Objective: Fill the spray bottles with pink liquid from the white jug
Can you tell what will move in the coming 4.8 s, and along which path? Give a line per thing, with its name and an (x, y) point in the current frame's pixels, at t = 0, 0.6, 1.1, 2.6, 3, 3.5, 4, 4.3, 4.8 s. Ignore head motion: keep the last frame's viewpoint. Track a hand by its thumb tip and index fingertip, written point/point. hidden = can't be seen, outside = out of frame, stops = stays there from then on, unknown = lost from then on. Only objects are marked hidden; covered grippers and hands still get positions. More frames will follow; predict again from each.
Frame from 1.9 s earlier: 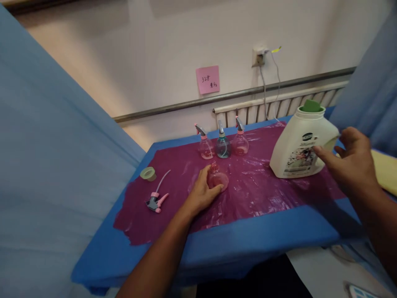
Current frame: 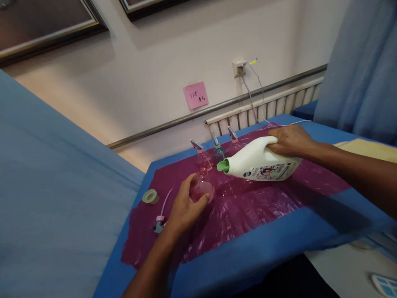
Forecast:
clear pink spray bottle body: (202, 190) (202, 182) (204, 180) (206, 177) (206, 174) (207, 173) (208, 171) (209, 170) (210, 169)
left hand: (205, 194)/(196, 174) (203, 193)/(199, 171) (201, 192)/(202, 171) (197, 186)/(204, 164) (197, 183)/(205, 163) (197, 183)/(207, 161) (196, 180)/(208, 160) (196, 178)/(208, 158) (195, 173)/(211, 157)
right hand: (265, 144)/(269, 144) (261, 145)/(267, 144) (260, 144)/(264, 143) (252, 146)/(258, 144) stops

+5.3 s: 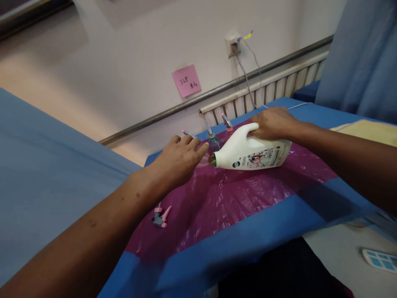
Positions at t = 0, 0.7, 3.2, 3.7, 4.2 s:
white jug with green spout: (252, 150) (251, 147) (306, 137) stops
clear pink spray bottle body: (203, 161) (208, 158) (219, 180) (220, 185) (215, 188)
gray and pink spray head with tube: (161, 218) (161, 218) (161, 218) (167, 229) (165, 171)
left hand: (189, 161)/(206, 148) (202, 150)/(213, 145) (223, 189)/(212, 171) (229, 198)/(210, 169) (218, 189)/(208, 170)

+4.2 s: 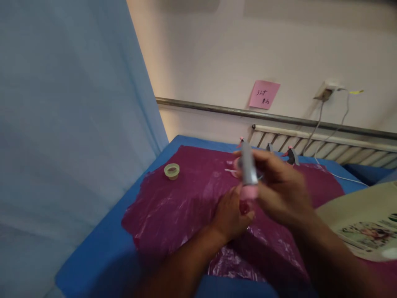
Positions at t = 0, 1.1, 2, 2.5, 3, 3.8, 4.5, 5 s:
clear pink spray bottle body: (247, 210) (255, 206) (245, 210) (250, 208) (248, 206) (248, 206) (247, 207) (243, 207)
gray and pink spray head with tube: (248, 170) (267, 189) (256, 191) (257, 187) (258, 186) (255, 185) (254, 185) (251, 185)
left hand: (250, 213)/(247, 186) (253, 217)/(251, 186) (251, 217)/(249, 189) (250, 215)/(255, 187) (249, 216)/(252, 188) (252, 214)/(255, 191) (252, 213)/(254, 191) (250, 214)/(247, 190)
right hand: (241, 177)/(231, 158) (264, 196)/(255, 186) (248, 193)/(255, 189) (249, 193)/(255, 190) (265, 191)/(262, 171) (256, 195)/(262, 173) (252, 196)/(258, 178) (255, 202)/(256, 182)

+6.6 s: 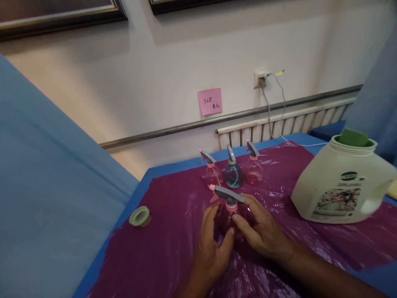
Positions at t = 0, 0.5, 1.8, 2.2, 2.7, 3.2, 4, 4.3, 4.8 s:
clear pink spray bottle body: (228, 222) (237, 226) (236, 229) (236, 227) (236, 225) (237, 222) (239, 224) (238, 224) (234, 226)
gray and pink spray head with tube: (228, 196) (232, 195) (236, 195) (236, 194) (235, 193) (233, 192) (234, 192) (230, 194) (228, 198)
left hand: (227, 228)/(220, 206) (223, 222)/(218, 207) (176, 208)/(186, 236) (176, 208)/(203, 207) (211, 215)/(206, 195) (239, 243)/(243, 222) (222, 217)/(222, 210) (225, 219)/(225, 219) (236, 229)/(226, 208)
right hand: (236, 216)/(229, 202) (241, 215)/(236, 200) (245, 217)/(240, 200) (245, 217)/(239, 197) (250, 211)/(244, 188) (251, 208)/(243, 189) (242, 218)/(235, 191) (235, 227)/(229, 204) (236, 233)/(226, 206)

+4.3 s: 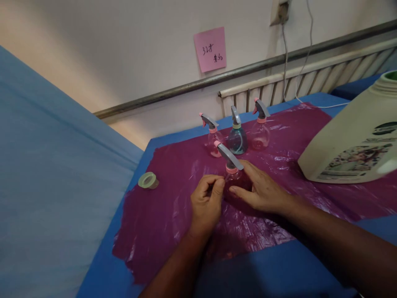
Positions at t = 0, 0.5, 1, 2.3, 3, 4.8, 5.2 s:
clear pink spray bottle body: (236, 184) (232, 186) (233, 182) (230, 173) (235, 177) (238, 182) (238, 182)
left hand: (223, 179)/(223, 180) (234, 188)/(225, 170) (236, 191)/(228, 168) (236, 165)/(223, 146) (232, 168)/(212, 148) (211, 167)/(213, 191) (230, 170)/(222, 157)
right hand: (233, 187)/(227, 167) (234, 191)/(224, 168) (239, 176)/(231, 165) (229, 185)/(227, 152) (230, 186)/(226, 153) (260, 154)/(269, 175) (240, 174)/(236, 150)

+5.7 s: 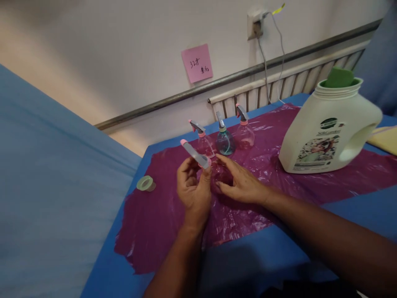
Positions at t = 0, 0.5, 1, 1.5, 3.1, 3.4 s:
gray and pink spray head with tube: (196, 155) (158, 167) (168, 211) (162, 216) stops
left hand: (209, 166)/(194, 158) (173, 177)/(158, 166) (162, 209)/(167, 201) (151, 221)/(157, 209) (225, 181)/(211, 161) unknown
right hand: (219, 184)/(213, 154) (219, 183)/(212, 163) (220, 184)/(213, 165) (220, 184)/(213, 166) (225, 164)/(220, 148) (231, 161)/(228, 137)

